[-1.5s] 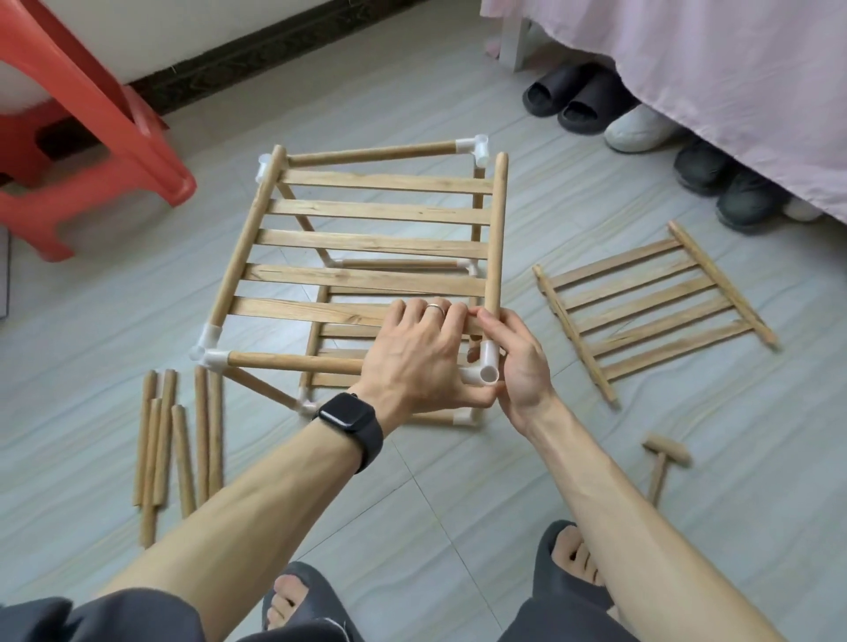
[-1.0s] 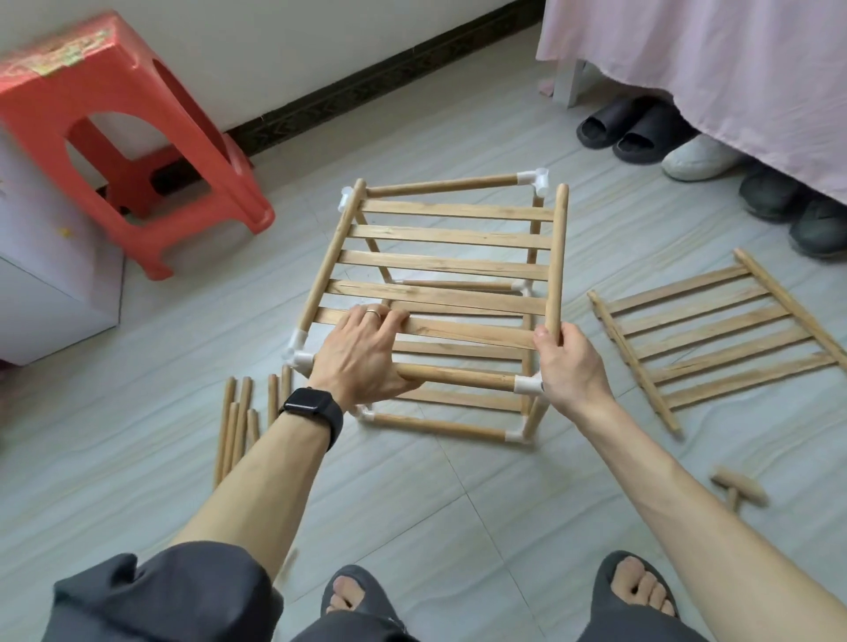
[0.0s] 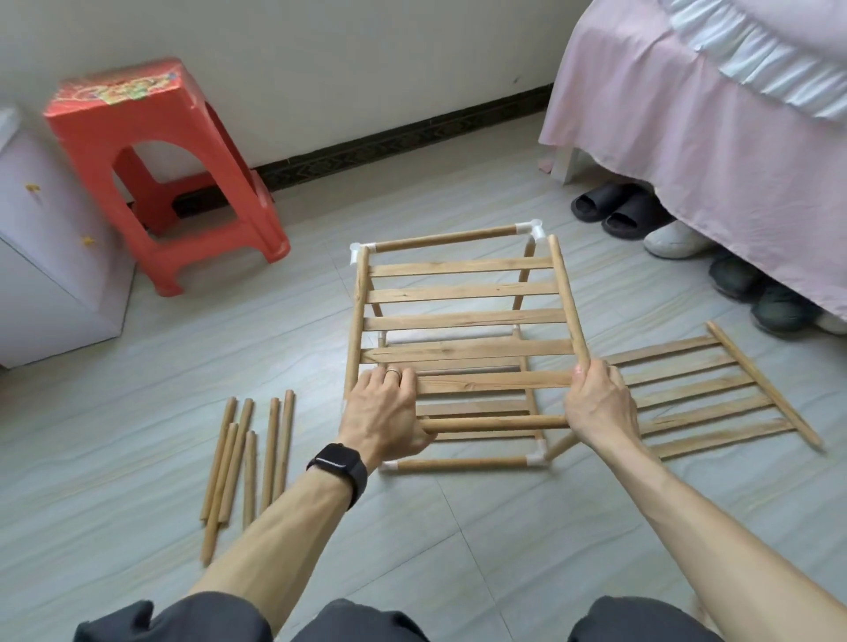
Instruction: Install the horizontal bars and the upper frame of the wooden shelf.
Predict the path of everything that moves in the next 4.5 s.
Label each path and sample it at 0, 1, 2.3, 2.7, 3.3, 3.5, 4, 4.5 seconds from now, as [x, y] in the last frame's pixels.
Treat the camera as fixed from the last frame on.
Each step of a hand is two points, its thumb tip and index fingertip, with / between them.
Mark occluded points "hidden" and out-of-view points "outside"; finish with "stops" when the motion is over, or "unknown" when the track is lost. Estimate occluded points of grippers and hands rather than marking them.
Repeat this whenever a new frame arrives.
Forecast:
wooden slatted shelf frame: [463, 338] [469, 368] [474, 409] [475, 404] [473, 403] [479, 405] [479, 395] [483, 388]
left hand: [428, 422]/[402, 391] [352, 402]/[345, 397] [353, 493]/[360, 485] [360, 486]/[367, 473] [349, 440]/[339, 437] [402, 424]/[393, 385] [636, 422]/[591, 385] [618, 386]/[587, 367]
right hand: [581, 366]/[589, 367] [500, 420]/[453, 404] [328, 445]/[359, 456] [333, 449]/[360, 467] [426, 422]/[424, 412] [631, 397]/[622, 400] [622, 447]/[587, 454] [625, 449]/[600, 468]

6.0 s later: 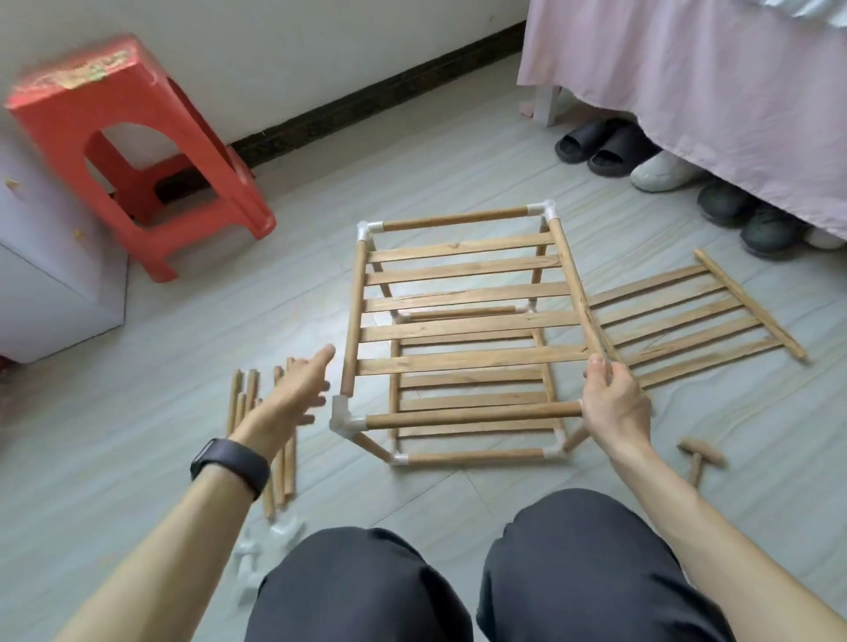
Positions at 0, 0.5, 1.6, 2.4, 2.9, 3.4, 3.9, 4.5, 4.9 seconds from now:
wooden slatted shelf frame: [466, 331] [466, 325] [467, 319] [473, 306] [475, 306] [471, 293] [465, 293] stops
left hand: [335, 346]/[335, 371] [338, 347]/[354, 370] [344, 357]/[364, 361] [406, 341]/[369, 328] [434, 385]/[418, 352] [420, 368]/[413, 354] [398, 376]/[396, 350] [409, 366]/[403, 343] [402, 377]/[399, 352]
right hand: [603, 355]/[590, 371] [595, 352]/[585, 369] [443, 406]/[454, 327] [476, 381]/[464, 341] [532, 364]/[526, 337] [536, 341]/[529, 326] [568, 329]/[558, 312] [561, 320]/[550, 301] [561, 325]/[557, 311]

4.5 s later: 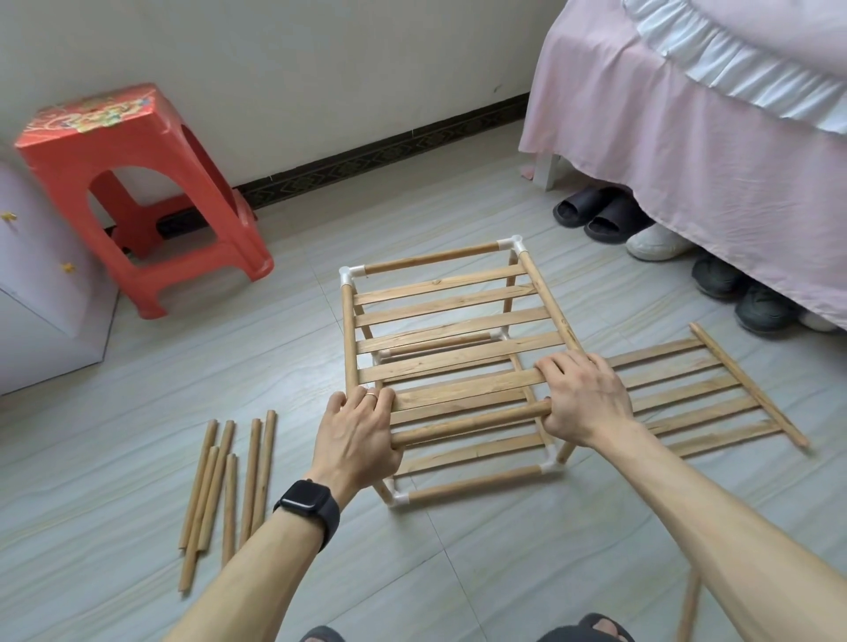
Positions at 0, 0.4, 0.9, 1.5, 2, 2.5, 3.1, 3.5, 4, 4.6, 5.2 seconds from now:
wooden slatted shelf frame: [453, 360] [456, 362] [454, 358] [453, 432] [451, 439] [455, 430] [462, 414] [455, 381] [459, 366] stops
left hand: [391, 443]/[386, 418] [383, 455]/[382, 426] [387, 430]/[385, 404] [390, 338]/[377, 291] [369, 346]/[371, 299] [373, 352]/[375, 297] [364, 432]/[341, 393] [364, 386]/[342, 359] [362, 368]/[347, 340] [218, 540]/[204, 527] [225, 551]/[225, 546]
right hand: [555, 402]/[543, 380] [554, 408]/[551, 392] [552, 400]/[542, 382] [476, 338]/[490, 301] [488, 336]/[491, 292] [474, 341]/[486, 286] [398, 538]/[407, 426] [411, 480]/[398, 404] [392, 453]/[401, 388] [238, 522]/[250, 515] [307, 565]/[323, 519]

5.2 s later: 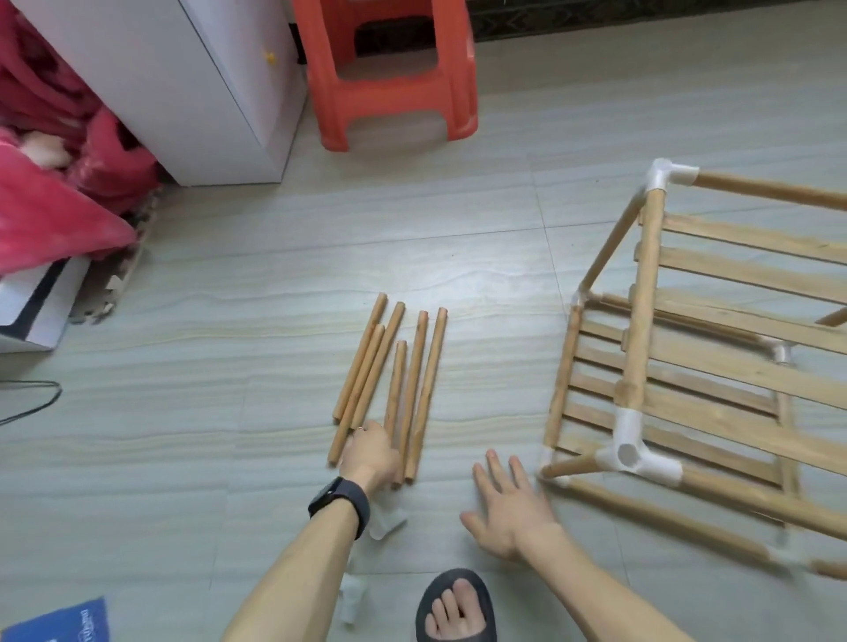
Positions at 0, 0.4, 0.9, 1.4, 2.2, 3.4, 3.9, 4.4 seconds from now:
wooden slatted shelf frame: [728, 371] [728, 371] [773, 357] [765, 366] [771, 360] [770, 346] [746, 342] [762, 347]
short wooden rod: [394, 397] [534, 383] outside [777, 455] [745, 376] [837, 464] outside outside
left hand: [381, 446]/[378, 437] [456, 416]/[454, 409] [645, 477]/[621, 442] [619, 460]/[601, 468] [627, 455]/[603, 448] [659, 479]/[634, 426] unknown
right hand: [465, 506]/[483, 459] [483, 426]/[494, 388] outside [762, 492]/[756, 450] [719, 390]/[740, 414] outside [726, 490]/[740, 465] [710, 484]/[780, 514]

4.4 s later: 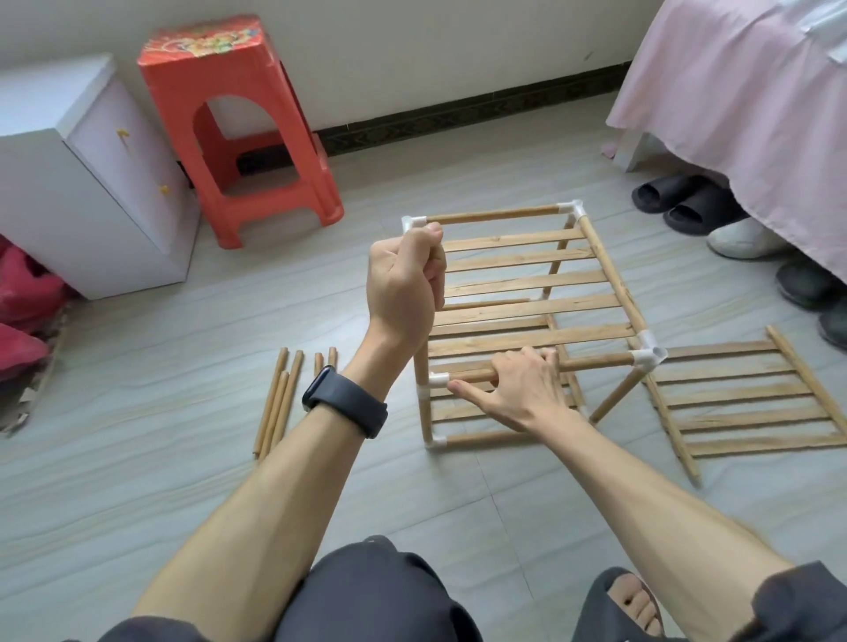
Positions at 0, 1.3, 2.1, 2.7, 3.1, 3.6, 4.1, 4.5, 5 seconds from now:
wooden slatted shelf frame: [523, 315] [509, 316] [509, 316] [509, 316] [509, 316] [509, 316] [496, 317] stops
short wooden rod: [274, 417] [263, 420] [296, 401] [232, 355] [301, 201] outside outside outside [806, 264]
left hand: [432, 236]/[427, 282] [263, 486]/[248, 475] [313, 452]/[303, 453] [275, 410]/[276, 406] [278, 303]/[270, 272] [588, 340]/[602, 298] [535, 365]/[530, 312] [531, 365]/[527, 314] [536, 367]/[524, 318]
right hand: [451, 379]/[501, 390] [383, 475]/[378, 449] [385, 494]/[385, 459] [337, 440]/[354, 438] [262, 308]/[296, 279] [783, 233]/[760, 273] [753, 285]/[736, 307] [715, 290]/[720, 312] [682, 289]/[689, 308]

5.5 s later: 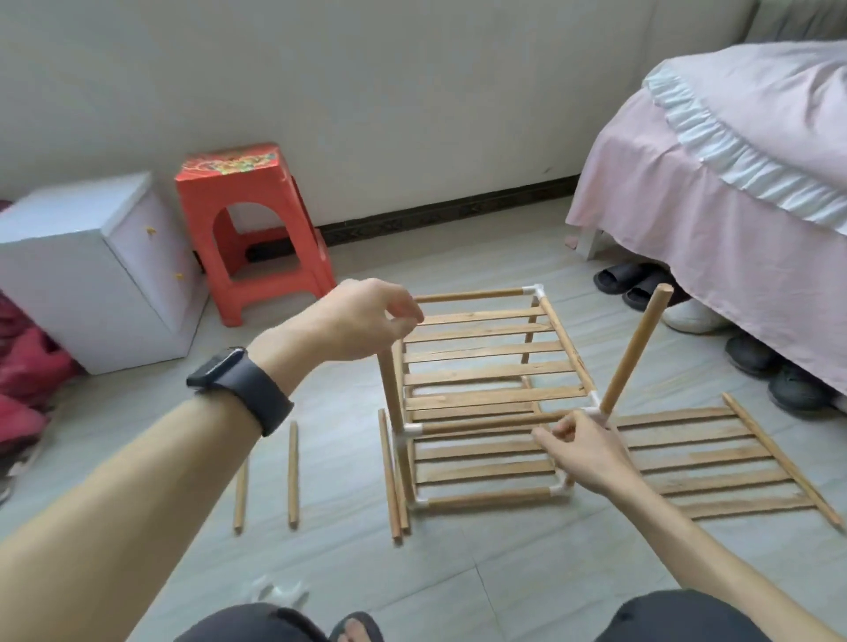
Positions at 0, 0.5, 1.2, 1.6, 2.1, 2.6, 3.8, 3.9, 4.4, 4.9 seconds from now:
wooden slatted shelf frame: [487, 384] [520, 391] [531, 400] [494, 379] [507, 371] [505, 383] [471, 389] stops
short wooden rod: [389, 377] [463, 385] [578, 233] stops
short wooden rod: [292, 474] [292, 474] [292, 474] [292, 474] [292, 474] [292, 474] [292, 474] [292, 474] [305, 432] [427, 350]
left hand: [416, 316]/[424, 319] [473, 328]/[468, 342] [433, 376]/[434, 365] [468, 429]/[456, 435] [440, 411]/[448, 375] [459, 430]/[443, 430] [277, 509]/[263, 506] [294, 499]/[278, 502] [296, 484]/[291, 483] [377, 394]/[376, 388]
right hand: [534, 430]/[554, 438] [443, 374]/[448, 387] [608, 457]/[627, 466] [582, 395]/[617, 397] [578, 413]/[574, 401] [611, 397]/[609, 408] [347, 532]/[350, 510] [353, 547]/[350, 517] [320, 508]/[346, 505] [406, 333]/[408, 365]

